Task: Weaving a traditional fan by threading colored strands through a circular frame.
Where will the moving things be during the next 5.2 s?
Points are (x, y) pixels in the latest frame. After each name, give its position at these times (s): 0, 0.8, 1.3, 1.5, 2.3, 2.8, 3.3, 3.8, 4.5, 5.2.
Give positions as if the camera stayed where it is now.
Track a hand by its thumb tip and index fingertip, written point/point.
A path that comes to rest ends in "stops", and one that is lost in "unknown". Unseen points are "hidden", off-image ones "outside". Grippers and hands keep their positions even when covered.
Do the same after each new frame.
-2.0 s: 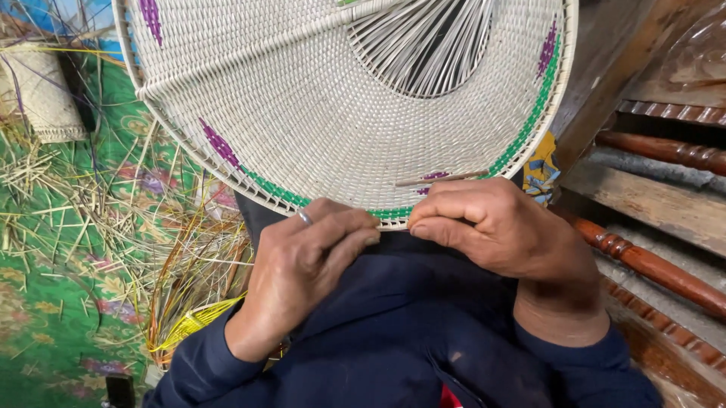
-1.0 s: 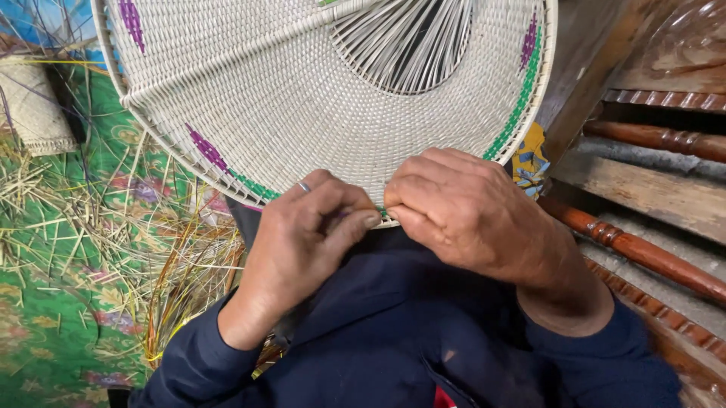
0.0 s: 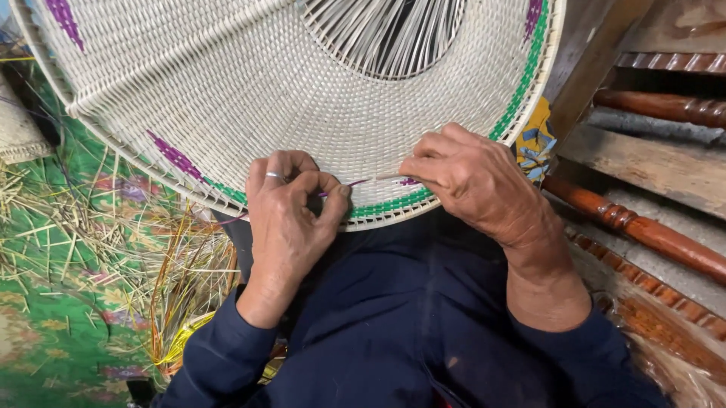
round woven fan: (293, 93) (297, 94) (300, 94) (299, 95) (300, 94) (296, 93) (297, 95) (297, 91) (308, 92) (305, 92)
thin wooden weaving needle: (399, 173) (403, 177) (403, 178) (403, 176) (397, 181) (453, 168) (439, 166) (418, 171) stops
purple strand: (335, 190) (363, 182) (363, 178) (363, 178) (369, 180) (391, 176) (377, 182) (369, 190) (366, 179) (363, 177)
left hand: (342, 191)/(334, 196) (349, 189)/(340, 192) (350, 180)/(341, 185) (351, 178)/(344, 183) (363, 180)/(351, 178) (372, 188)/(379, 155) (357, 198)/(364, 184) (371, 201)/(365, 195) (361, 210)/(358, 200) (362, 192)/(347, 194)
right hand: (415, 176)/(400, 170) (422, 178)/(405, 173) (433, 177)/(403, 174) (444, 188)/(407, 174) (401, 184)/(411, 174) (475, 169)/(483, 186) (449, 162)/(444, 160) (425, 174)/(419, 169) stops

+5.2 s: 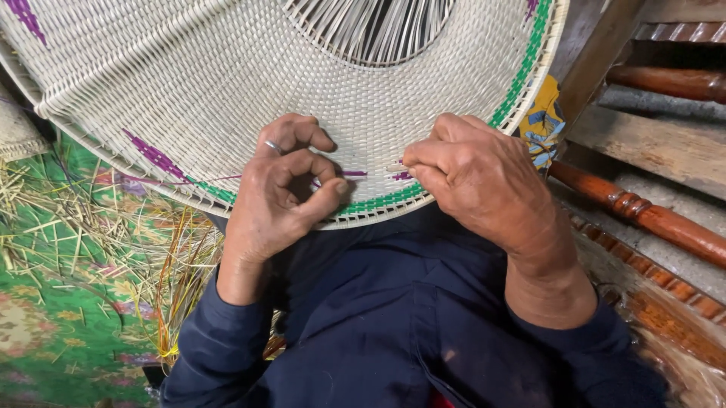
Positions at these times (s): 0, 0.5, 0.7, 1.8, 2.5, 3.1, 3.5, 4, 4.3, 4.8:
thin wooden weaving needle: (402, 165) (399, 172) (399, 172) (400, 169) (399, 163) (488, 141) (430, 164) (420, 166) (416, 165) (411, 164)
purple strand: (347, 175) (357, 173) (357, 175) (250, 172) (254, 174) (366, 172) (258, 181) (261, 175) stops
left hand: (348, 190)/(333, 193) (362, 189)/(343, 196) (364, 189)/(345, 195) (366, 178)/(352, 186) (370, 181)/(355, 178) (369, 181)/(367, 154) (376, 199)/(380, 185) (373, 198)/(369, 190) (381, 200)/(374, 193) (381, 190)/(369, 187)
right hand: (416, 167)/(407, 164) (411, 167)/(409, 169) (411, 169)/(407, 170) (419, 165)/(404, 163) (399, 174)/(410, 163) (501, 160)/(505, 165) (437, 167)/(448, 157) (432, 163)/(428, 166) (429, 159)/(424, 161) (423, 162)/(419, 157)

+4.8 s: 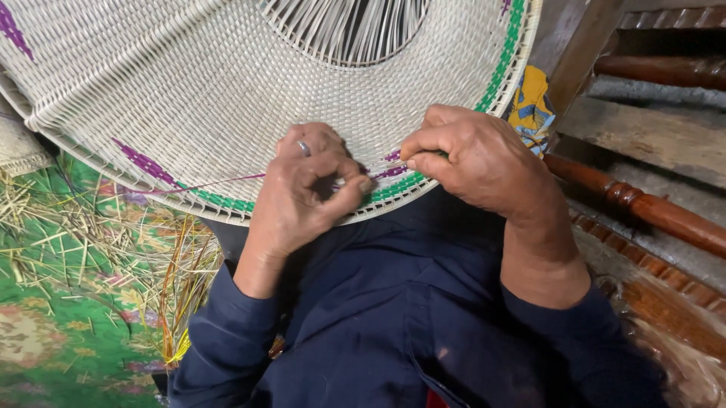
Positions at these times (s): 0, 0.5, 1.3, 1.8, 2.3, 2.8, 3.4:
thin wooden weaving needle: (399, 162) (401, 162) (399, 164) (400, 163) (411, 162) (436, 162) (478, 162)
purple strand: (250, 177) (250, 176) (249, 177) (249, 179) (255, 182) (262, 183) (382, 174)
left hand: (369, 188)/(358, 186) (364, 183)/(351, 192) (362, 178)/(350, 187) (367, 175)/(355, 179) (373, 184)/(356, 183) (380, 185)/(365, 171) (370, 186)/(362, 176)
right hand: (410, 159)/(407, 155) (414, 163)/(408, 158) (412, 163)/(407, 159) (411, 160)/(407, 157) (415, 170)/(419, 160) (423, 157)/(437, 163) (465, 173)/(466, 179)

